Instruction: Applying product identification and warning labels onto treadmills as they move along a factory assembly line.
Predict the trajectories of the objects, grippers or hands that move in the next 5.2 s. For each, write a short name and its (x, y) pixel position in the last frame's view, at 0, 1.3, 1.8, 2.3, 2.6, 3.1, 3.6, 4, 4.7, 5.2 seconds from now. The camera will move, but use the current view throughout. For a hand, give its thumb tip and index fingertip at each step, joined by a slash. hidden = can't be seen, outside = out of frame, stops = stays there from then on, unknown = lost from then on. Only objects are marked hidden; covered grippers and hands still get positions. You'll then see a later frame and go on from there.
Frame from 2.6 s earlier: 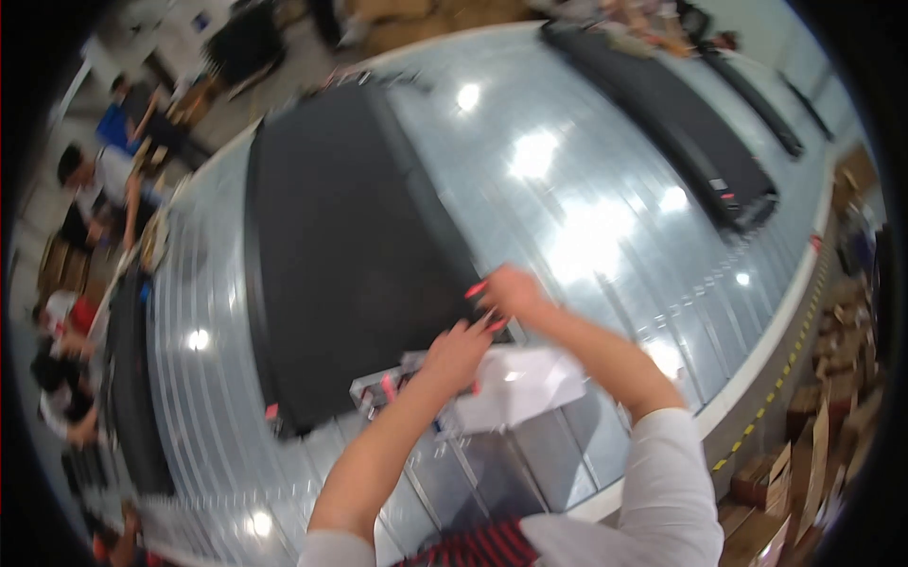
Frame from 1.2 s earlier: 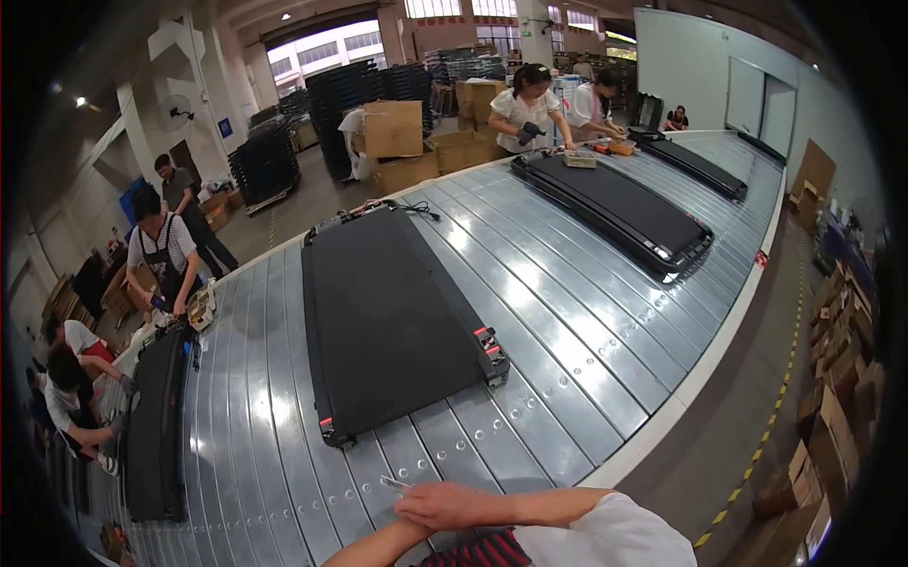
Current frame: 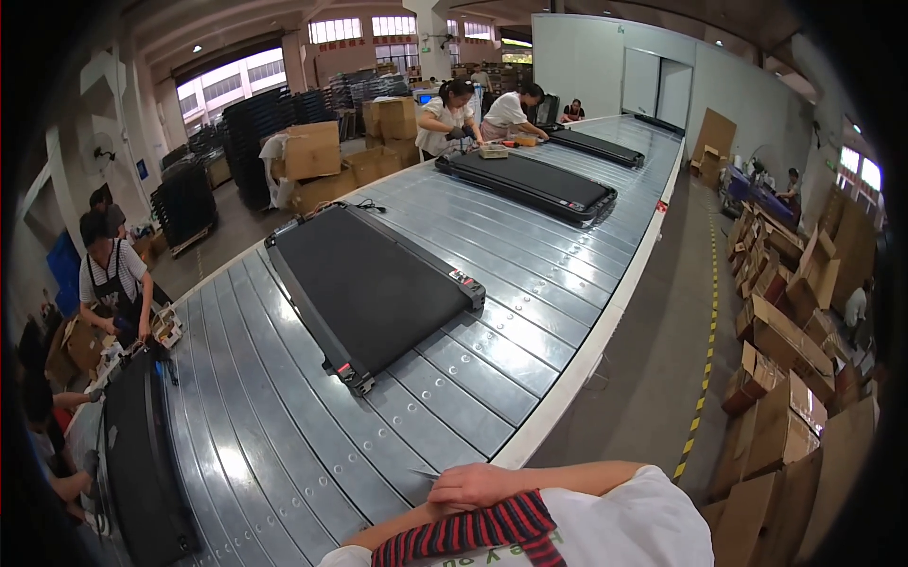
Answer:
white label backing sheets with stickers: (426, 475) hidden hidden hidden (320, 425) (299, 435) (295, 438) (276, 453) (244, 473) (217, 477)
red and black warning label: hidden hidden hidden hidden (351, 441) (331, 448) (336, 450) (271, 448) (251, 476) (227, 480)
right hand: (450, 505)/(431, 498) (464, 497)/(444, 493) (471, 469)/(450, 469) (433, 471)/(414, 471) (413, 356)/(406, 348) (357, 438)/(350, 421) (352, 458)/(355, 456) (329, 439)/(324, 427) (317, 452)/(305, 433) (308, 514)/(291, 492)

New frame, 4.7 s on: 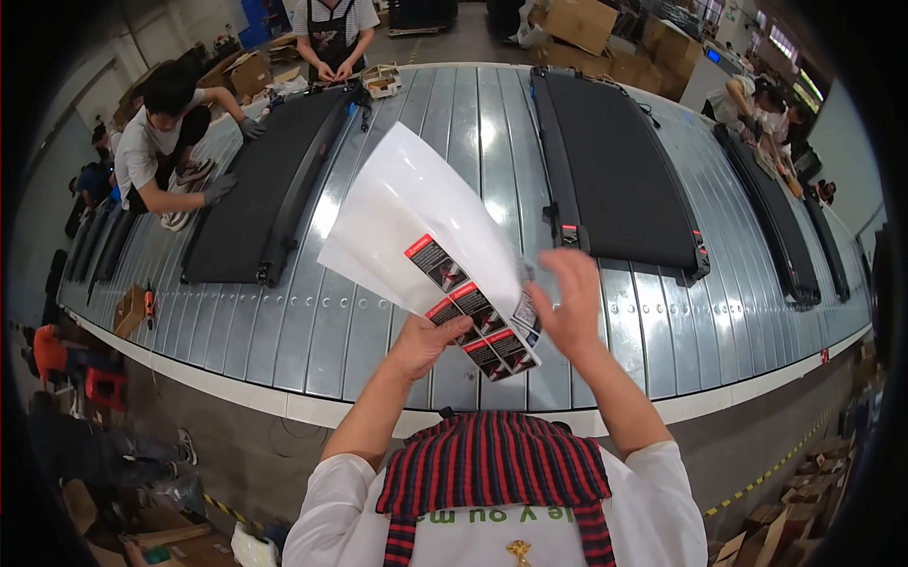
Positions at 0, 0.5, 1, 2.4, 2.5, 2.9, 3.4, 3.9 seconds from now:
white label backing sheets with stickers: (430, 255) (386, 238) (392, 228) (621, 287) (625, 293) (619, 311) (591, 313) (582, 333)
red and black warning label: (436, 262) (396, 248) (399, 246) (628, 284) (628, 286) (623, 305) (603, 312) hidden
left hand: (470, 317)/(465, 286) (433, 300)/(430, 278) (425, 301)/(428, 275) (595, 323)/(592, 310) (594, 322)/(590, 308) (581, 340)/(583, 322) (565, 347)/(567, 330) (561, 347)/(559, 333)
right hand: (533, 291)/(542, 266) (463, 339)/(466, 307) (453, 322)/(453, 308) (588, 356)/(590, 348) (602, 349)/(603, 342) (585, 346)/(588, 339) (561, 354)/(565, 348) (581, 376)/(584, 371)

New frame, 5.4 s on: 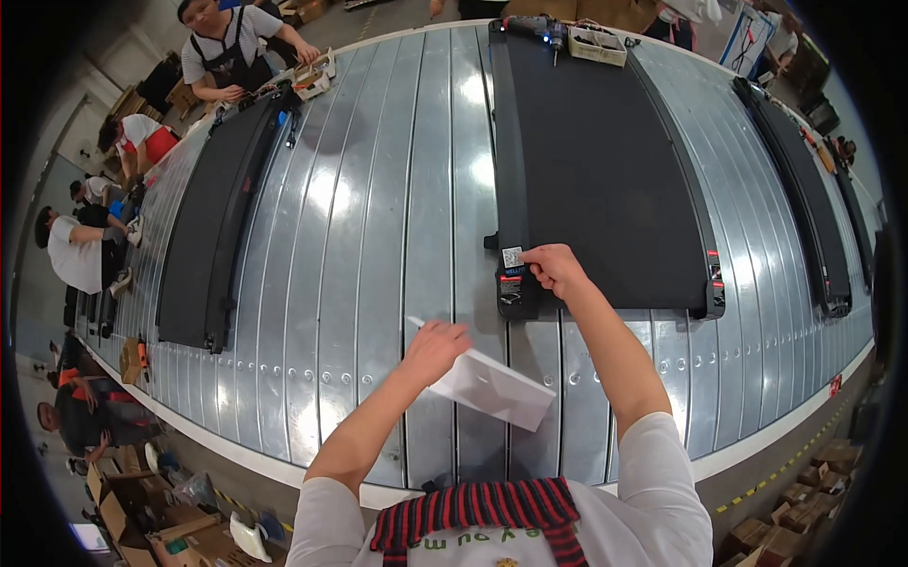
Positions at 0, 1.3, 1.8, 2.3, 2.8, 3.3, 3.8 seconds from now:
white label backing sheets with stickers: (482, 383) (503, 343) (509, 341) (508, 346) (507, 340) (450, 427) (332, 371)
red and black warning label: hidden hidden (526, 327) (528, 333) (535, 324) (456, 415) (308, 364)
left hand: (455, 348)/(462, 345) (476, 311)/(481, 310) (485, 303)/(493, 300) (487, 303)/(493, 304) (490, 306)/(493, 305) (416, 422)/(414, 415) (313, 418)/(318, 402)
right hand: (524, 255)/(533, 261) (523, 256)/(530, 261) (523, 256)/(529, 262) (524, 256)/(527, 261) (522, 256)/(538, 241) (502, 284)/(515, 257) (474, 312)/(492, 287)

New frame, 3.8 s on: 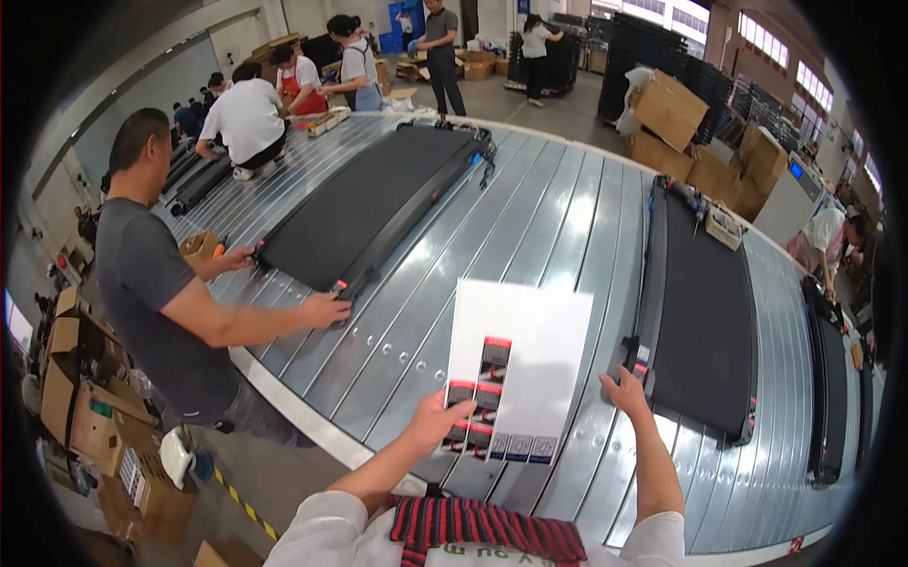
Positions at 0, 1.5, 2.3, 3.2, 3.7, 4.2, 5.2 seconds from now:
white label backing sheets with stickers: (514, 373) (398, 345) (340, 323) (340, 336) (324, 339) (342, 332) (344, 362)
red and black warning label: (494, 359) (401, 346) (356, 339) hidden hidden hidden hidden
left hand: (471, 404)/(476, 394) (377, 352)/(394, 355) (334, 332)/(349, 327) (341, 344)/(355, 350) (329, 345)/(343, 349) (337, 325)/(348, 322) (351, 350)/(360, 351)
right hand: (602, 381)/(614, 369) (400, 376)/(412, 355) (344, 365)/(361, 349) (353, 358)/(357, 354) (340, 354)/(343, 356) (330, 354)/(334, 350) (333, 394)/(330, 389)

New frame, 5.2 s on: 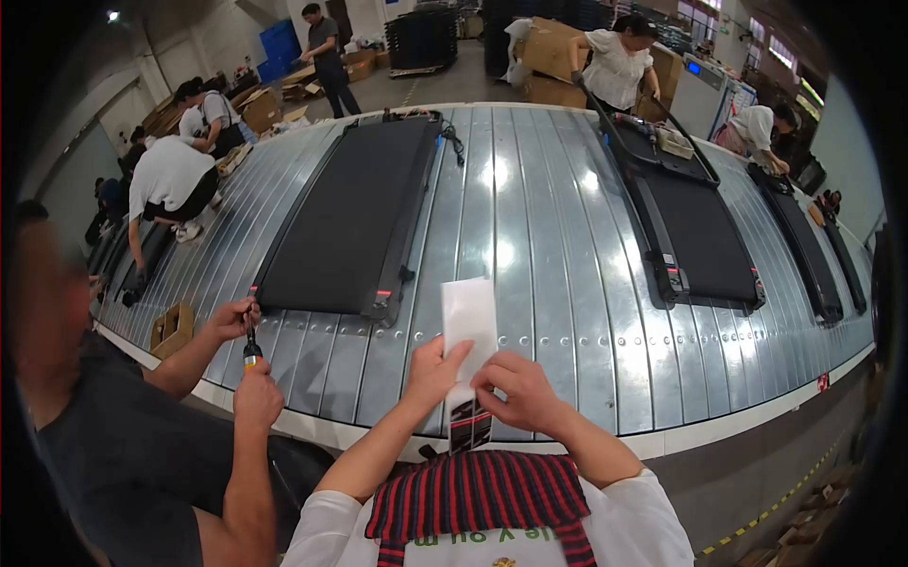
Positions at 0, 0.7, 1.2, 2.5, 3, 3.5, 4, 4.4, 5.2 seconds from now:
white label backing sheets with stickers: (470, 354) (488, 423) (483, 490) (654, 422) (603, 433) (561, 428) (539, 399) (519, 397) (524, 412)
red and black warning label: hidden (590, 343) (566, 412) (709, 367) (610, 384) (559, 385) (561, 344) (598, 321) (568, 345)
left hand: (463, 342)/(464, 341) (481, 435)/(480, 423) (444, 517)/(442, 503) (606, 426)/(611, 420) (584, 434)/(596, 426) (548, 433)/(548, 423) (521, 403)/(521, 392) (491, 414)/(490, 409) (491, 434)/(492, 422)
right hand: (485, 390)/(486, 384) (588, 416)/(589, 354) (560, 486)/(572, 427) (687, 421)/(714, 365) (618, 441)/(624, 395) (585, 426)/(577, 395) (575, 400)/(576, 358) (600, 356)/(606, 334) (571, 361)/(572, 351)

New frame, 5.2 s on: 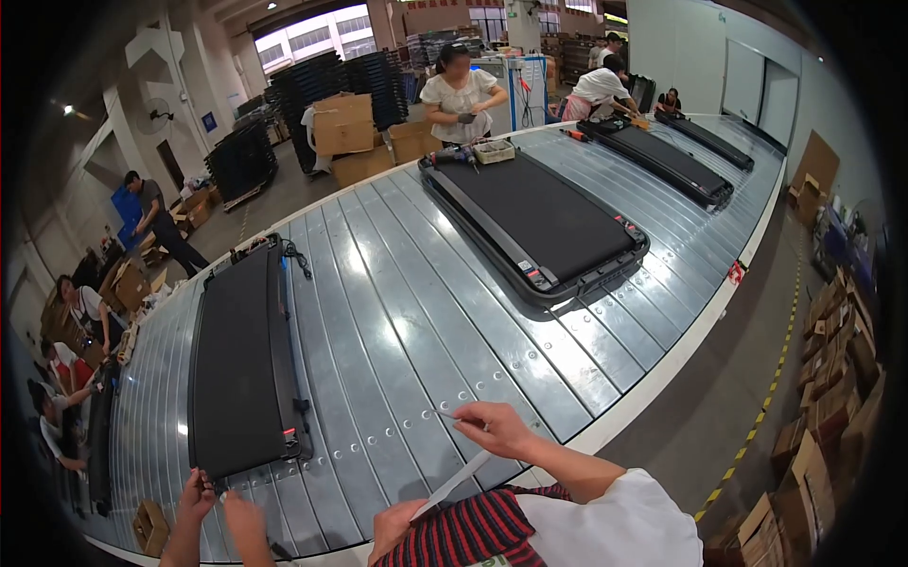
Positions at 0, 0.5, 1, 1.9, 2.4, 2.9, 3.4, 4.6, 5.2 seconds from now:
white label backing sheets with stickers: (451, 485) (441, 492) (427, 501) (468, 521) (479, 557) outside (511, 518) (429, 495) (415, 501)
red and black warning label: (448, 415) (437, 424) (430, 422) (501, 443) (472, 507) (484, 525) (528, 444) (438, 442) (416, 452)
left hand: (433, 517)/(429, 507) (426, 521)/(422, 508) (418, 523)/(416, 508) (469, 546)/(470, 528) outside outside (496, 537)/(499, 522) (400, 520)/(406, 508) (386, 524)/(392, 513)
right hand: (459, 427)/(456, 417) (449, 434)/(446, 424) (446, 431)/(448, 425) (515, 450)/(516, 445) (490, 512)/(492, 505) (500, 531)/(503, 524) (543, 451)/(545, 445) (455, 449)/(458, 445) (430, 460)/(434, 455)

